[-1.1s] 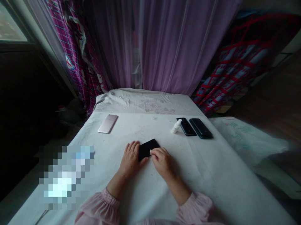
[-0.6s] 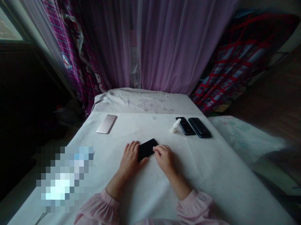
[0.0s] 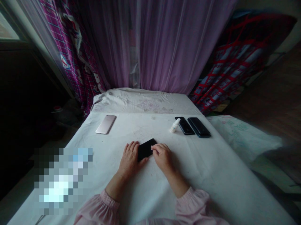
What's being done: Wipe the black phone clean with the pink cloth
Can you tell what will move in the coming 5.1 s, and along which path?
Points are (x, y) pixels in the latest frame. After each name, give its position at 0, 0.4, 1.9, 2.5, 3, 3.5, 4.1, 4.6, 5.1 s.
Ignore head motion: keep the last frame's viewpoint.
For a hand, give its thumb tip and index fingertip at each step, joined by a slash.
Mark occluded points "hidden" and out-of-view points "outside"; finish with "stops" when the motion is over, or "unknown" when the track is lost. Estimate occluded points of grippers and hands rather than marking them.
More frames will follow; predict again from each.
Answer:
small pink cloth: (153, 149) (157, 149) (151, 146) (151, 143) (159, 149) (160, 153) (159, 147) (154, 151) (154, 153)
left hand: (146, 158)/(141, 144) (146, 158)/(141, 145) (147, 158)/(141, 144) (147, 158)/(141, 144) (140, 152)/(137, 140) (153, 160)/(144, 143) (147, 157)/(142, 145) stops
right hand: (156, 149)/(150, 149) (159, 145)/(154, 146) (154, 145)/(148, 146) (153, 143)/(148, 144) (159, 146)/(154, 147) (159, 145)/(156, 145) (160, 144)/(157, 144) (157, 150)/(153, 150) (157, 151)/(152, 151)

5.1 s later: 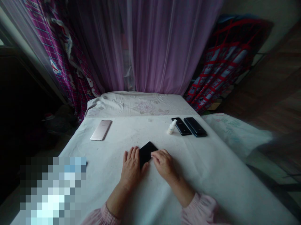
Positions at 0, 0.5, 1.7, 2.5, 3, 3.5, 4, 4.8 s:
right hand: (155, 155)/(151, 156) (159, 151)/(155, 152) (159, 152)/(154, 153) (159, 151)/(155, 152) (154, 155)/(149, 157) (154, 156)/(149, 157) (159, 151)/(154, 152) (160, 150)/(155, 151)

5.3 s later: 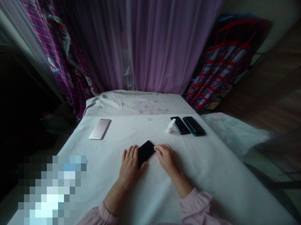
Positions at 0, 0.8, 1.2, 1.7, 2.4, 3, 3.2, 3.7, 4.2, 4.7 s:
small pink cloth: (156, 153) (157, 155) (157, 155) (152, 147) (151, 147) (154, 151) (152, 145) (156, 156) stops
right hand: (158, 149)/(153, 150) (159, 149)/(154, 150) (159, 152)/(154, 154) (153, 144)/(149, 145) (153, 143)/(148, 145) (154, 146)/(151, 147) (152, 142)/(147, 143) (157, 151)/(152, 152) stops

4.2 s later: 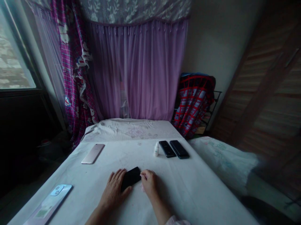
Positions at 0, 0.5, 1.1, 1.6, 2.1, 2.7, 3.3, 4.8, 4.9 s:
small pink cloth: (143, 181) (143, 180) (141, 176) (140, 175) (141, 178) (146, 182) (141, 174) (153, 181) (154, 180)
left hand: (127, 186)/(127, 171) (128, 186)/(128, 172) (129, 187)/(128, 172) (128, 187)/(128, 171) (129, 186)/(128, 172) (129, 189)/(129, 173) (130, 191)/(130, 173) stops
right hand: (144, 175)/(139, 175) (144, 174)/(140, 175) (141, 171)/(137, 171) (141, 170)/(138, 171) (142, 171)/(138, 171) (146, 173)/(142, 173) (141, 173)/(136, 174) (148, 173)/(145, 173) (150, 171)/(147, 172)

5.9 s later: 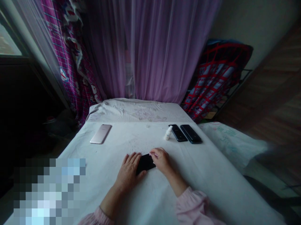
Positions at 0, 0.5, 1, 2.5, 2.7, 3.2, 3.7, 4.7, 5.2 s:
small pink cloth: (152, 156) (151, 156) (153, 162) (143, 158) (152, 155) (152, 158) (147, 163) (149, 167) (162, 165)
left hand: (145, 171)/(143, 156) (144, 171)/(143, 155) (145, 171)/(143, 156) (142, 174)/(137, 159) (142, 173)/(137, 159) (141, 174)/(137, 159) (142, 173)/(137, 160) (142, 173)/(137, 159) (131, 166)/(133, 153)
right hand: (152, 154)/(149, 155) (152, 154)/(148, 155) (154, 160)/(150, 162) (146, 156)/(141, 157) (153, 153)/(149, 155) (154, 158)/(149, 158) (150, 162)/(145, 163) (152, 165)/(147, 166) (160, 156)/(158, 156)

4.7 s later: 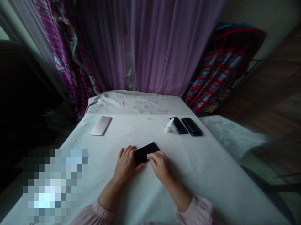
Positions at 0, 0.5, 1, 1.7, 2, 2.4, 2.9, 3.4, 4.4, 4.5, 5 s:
small pink cloth: (150, 157) (162, 156) (156, 158) (152, 159) (155, 155) (153, 161) (153, 160) (158, 160) (148, 147) (147, 154) (150, 145)
left hand: (143, 163)/(138, 150) (132, 157)/(134, 145) (149, 160)/(145, 146) (148, 160)/(146, 148) (145, 161)/(148, 156) (145, 161)/(148, 157) (143, 161)/(148, 158) (139, 158)/(138, 149) (143, 163)/(142, 151) (143, 163)/(142, 151) (139, 162)/(140, 149)
right hand: (153, 156)/(148, 157) (161, 147)/(159, 148) (157, 155)/(152, 155) (156, 159)/(149, 160) (156, 150)/(151, 151) (157, 161)/(151, 162) (157, 161)/(150, 161) (157, 152)/(153, 154) (149, 146)/(145, 147) (151, 153)/(145, 155) (150, 141)/(146, 142)

